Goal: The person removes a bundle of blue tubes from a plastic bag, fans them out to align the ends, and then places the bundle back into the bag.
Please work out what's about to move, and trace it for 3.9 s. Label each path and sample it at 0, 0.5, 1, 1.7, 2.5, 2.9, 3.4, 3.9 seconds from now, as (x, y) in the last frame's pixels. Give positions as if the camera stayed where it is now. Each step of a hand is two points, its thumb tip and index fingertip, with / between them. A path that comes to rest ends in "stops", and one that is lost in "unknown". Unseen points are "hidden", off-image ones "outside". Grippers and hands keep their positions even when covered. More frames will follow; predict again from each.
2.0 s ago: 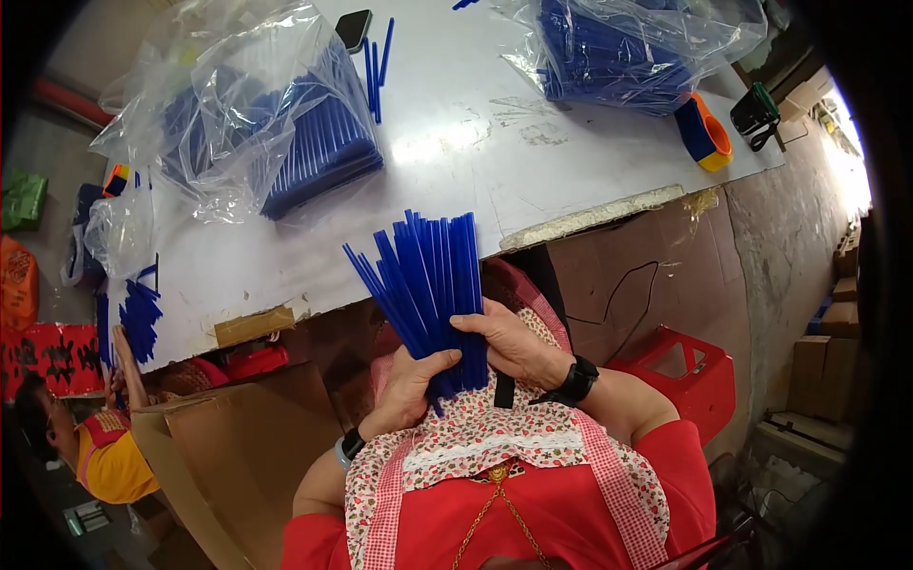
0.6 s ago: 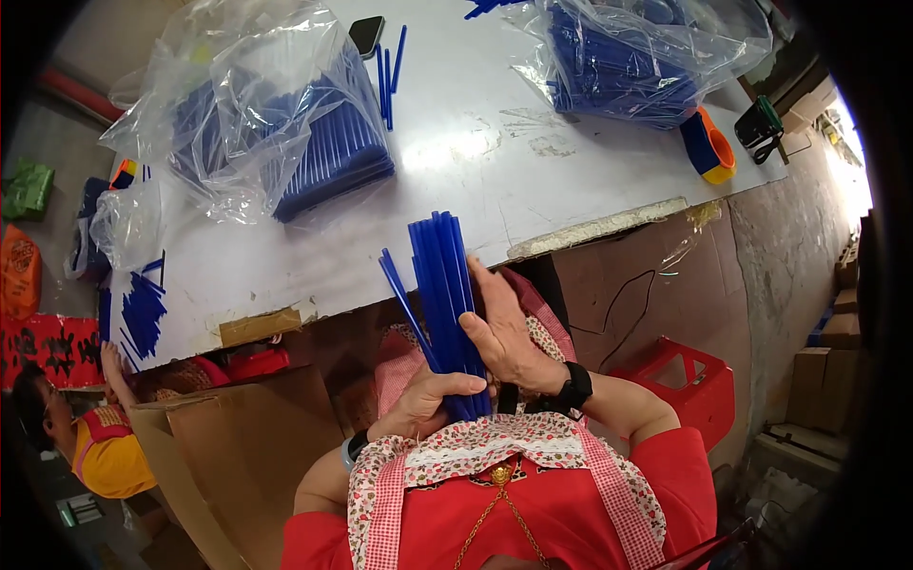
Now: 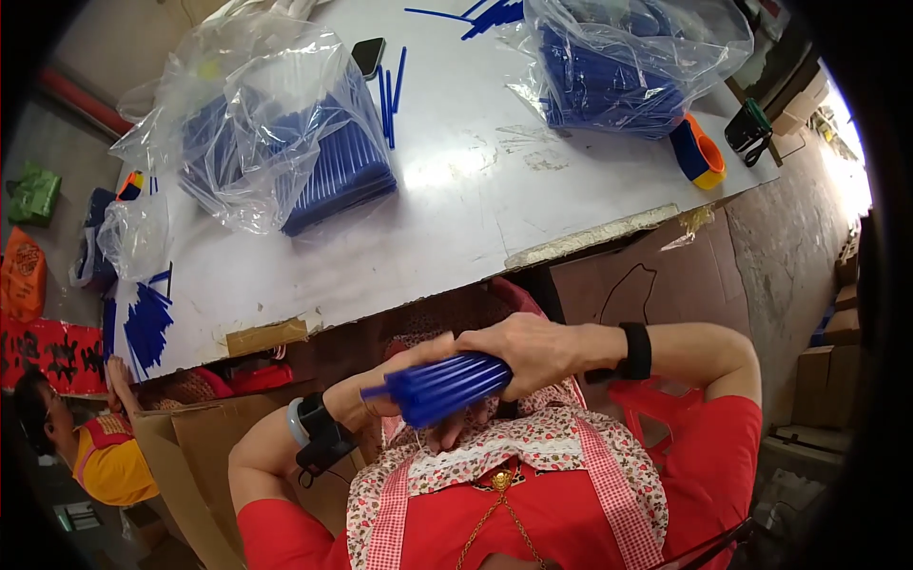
bundle of blue tubes: (445, 386) (458, 318) (455, 325) (452, 324) (445, 326) (442, 321) (483, 295) outside
left hand: (461, 376)/(486, 400) (459, 346)/(458, 331) (451, 362)/(454, 350) (443, 366)/(446, 351) (448, 370)/(448, 351) (441, 366)/(442, 347) (499, 360)/(499, 332) (645, 104)/(633, 104)
right hand: (492, 391)/(457, 364) (455, 322)/(442, 316) (479, 319)/(463, 307) (487, 317)/(467, 309) (482, 318)/(464, 306) (482, 313)/(462, 305) (485, 313)/(453, 292) outside

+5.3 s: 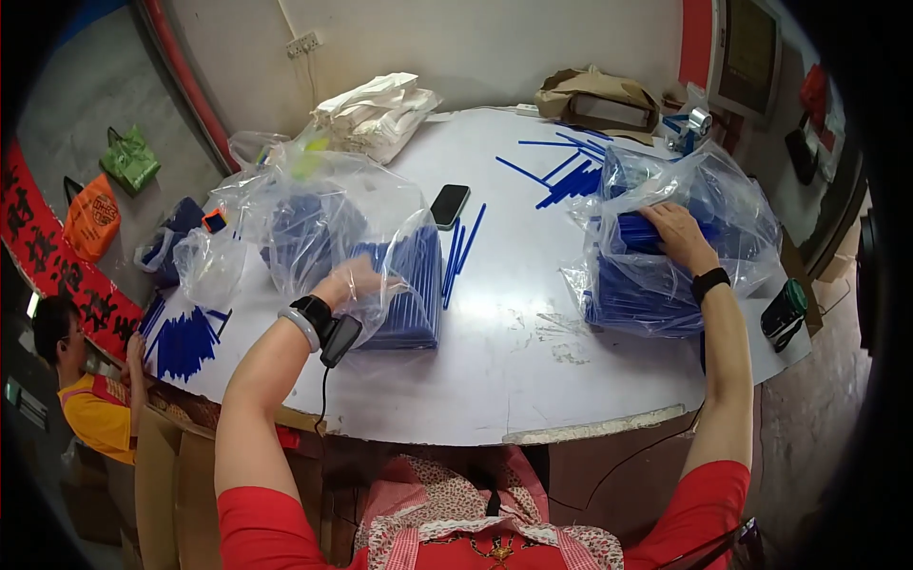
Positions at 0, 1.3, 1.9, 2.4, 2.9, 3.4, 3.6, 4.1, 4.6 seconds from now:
bundle of blue tubes: (371, 268) (460, 465) (447, 463) stops
left hand: (376, 287)/(365, 271) (467, 492)/(473, 470) (433, 490)/(441, 475) (433, 491)/(442, 478) (418, 483)/(428, 473) (409, 479)/(424, 467) (410, 478)/(424, 464) (418, 485)/(423, 464) (410, 481)/(420, 460)
right hand: (660, 236)/(644, 211) (463, 476)/(454, 466) (471, 476)/(461, 469) (466, 485)/(463, 465) (480, 478)/(463, 472) (493, 472)/(469, 463) (495, 473)/(472, 465) (494, 477)/(473, 472) (487, 480)/(469, 477)

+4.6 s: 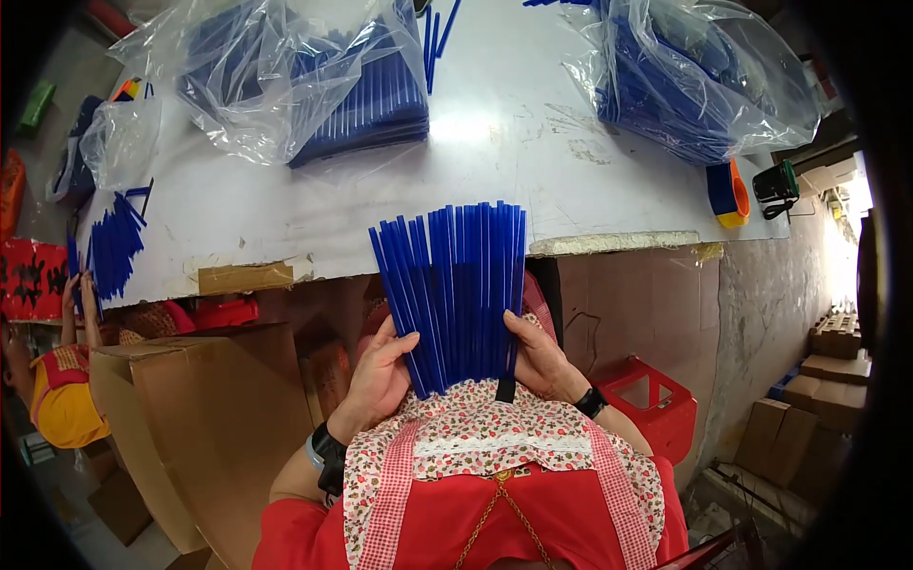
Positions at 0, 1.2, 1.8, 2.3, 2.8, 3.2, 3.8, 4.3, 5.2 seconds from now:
bundle of blue tubes: (455, 296) (452, 293) (456, 293) (447, 293) (441, 297) (443, 297) (446, 299) (443, 300) (435, 296)
left hand: (416, 334)/(418, 302) (444, 329)/(438, 301) (436, 324)/(434, 301) (462, 328)/(469, 301) (444, 343)/(465, 308) (453, 335)/(461, 303) (439, 338)/(443, 310) (418, 352)/(427, 314) (461, 333)/(462, 303)
right hand: (506, 311)/(479, 311) (488, 335)/(472, 315) (490, 332)/(476, 306) (487, 352)/(497, 290) (485, 351)/(485, 298) (483, 353)/(484, 301) (479, 342)/(464, 320) (482, 339)/(468, 323) (453, 370)/(463, 314)

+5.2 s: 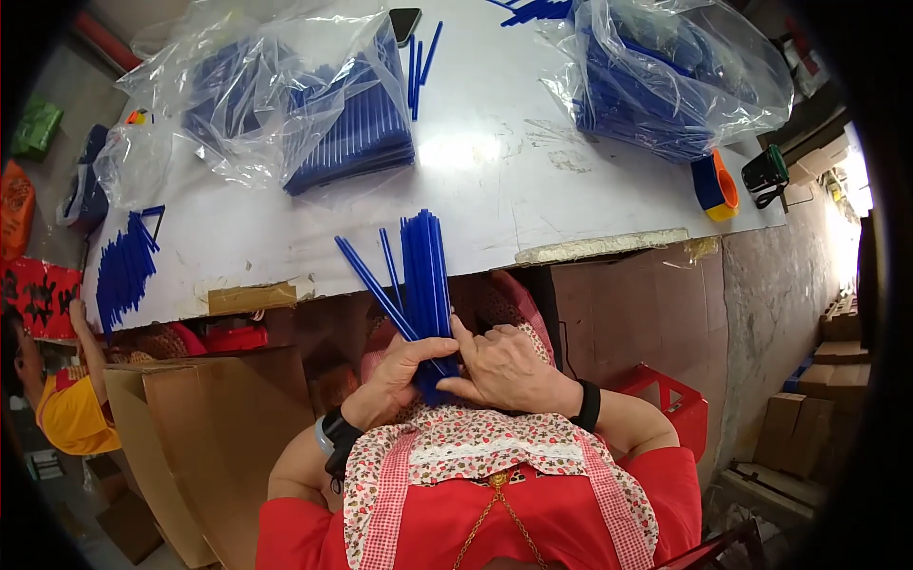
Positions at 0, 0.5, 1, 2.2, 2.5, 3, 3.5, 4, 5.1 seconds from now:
bundle of blue tubes: (428, 306) (451, 384) (477, 292) (466, 293) (462, 296) (459, 300) (457, 293) (513, 277) (659, 72)
left hand: (453, 339)/(455, 312) (454, 391)/(468, 399) (454, 311)/(461, 306) (462, 343)/(461, 322) (449, 345)/(450, 328) (436, 343)/(446, 326) (453, 342)/(455, 322) (511, 348)/(514, 321) (640, 64)/(635, 60)
right hand: (449, 377)/(457, 322) (478, 379)/(437, 349) (470, 307)/(460, 297) (487, 310)/(469, 301) (491, 305)/(464, 300) unknown

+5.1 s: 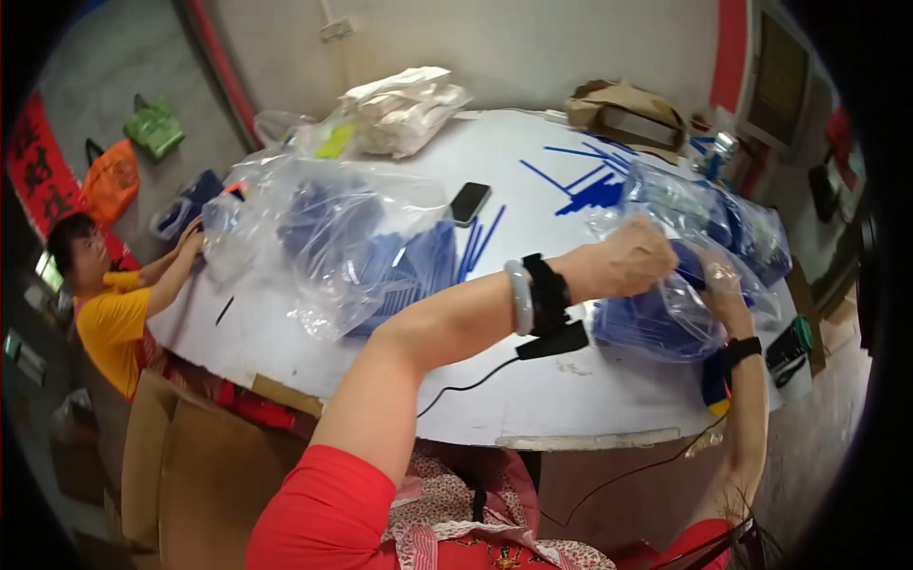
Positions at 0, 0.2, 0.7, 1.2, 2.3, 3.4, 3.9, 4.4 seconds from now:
bundle of blue tubes: hidden hidden hidden (382, 259) (440, 474) (434, 470) stops
left hand: (650, 272)/(645, 269) (635, 243)/(633, 247) (351, 235)/(359, 236) (386, 274)/(377, 268) (440, 484)/(450, 467) (412, 485)/(419, 472) (402, 481)/(412, 467) (392, 477)/(403, 460)
right hand: (696, 283)/(692, 251) (690, 307)/(676, 270) (718, 330)/(720, 293) (640, 391)/(639, 365) (454, 477)/(446, 466) (442, 487)/(443, 468) (450, 487)/(447, 471) (453, 487)/(452, 472)

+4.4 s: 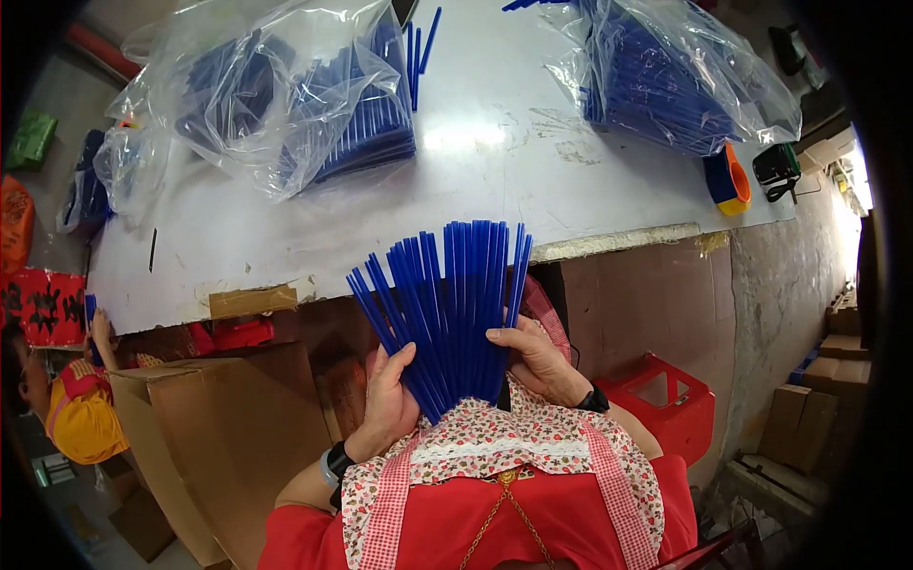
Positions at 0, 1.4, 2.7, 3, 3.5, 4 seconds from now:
left hand: (413, 345)/(414, 319) (425, 346)/(432, 322) (455, 347)/(452, 318) (437, 350)/(440, 328) (422, 358)/(431, 332) (413, 361)/(429, 329)
right hand: (489, 331)/(476, 313) (509, 316)/(486, 299) (478, 315)/(466, 298) (487, 314)/(471, 305) (495, 309)/(473, 304) (501, 305)/(471, 304)

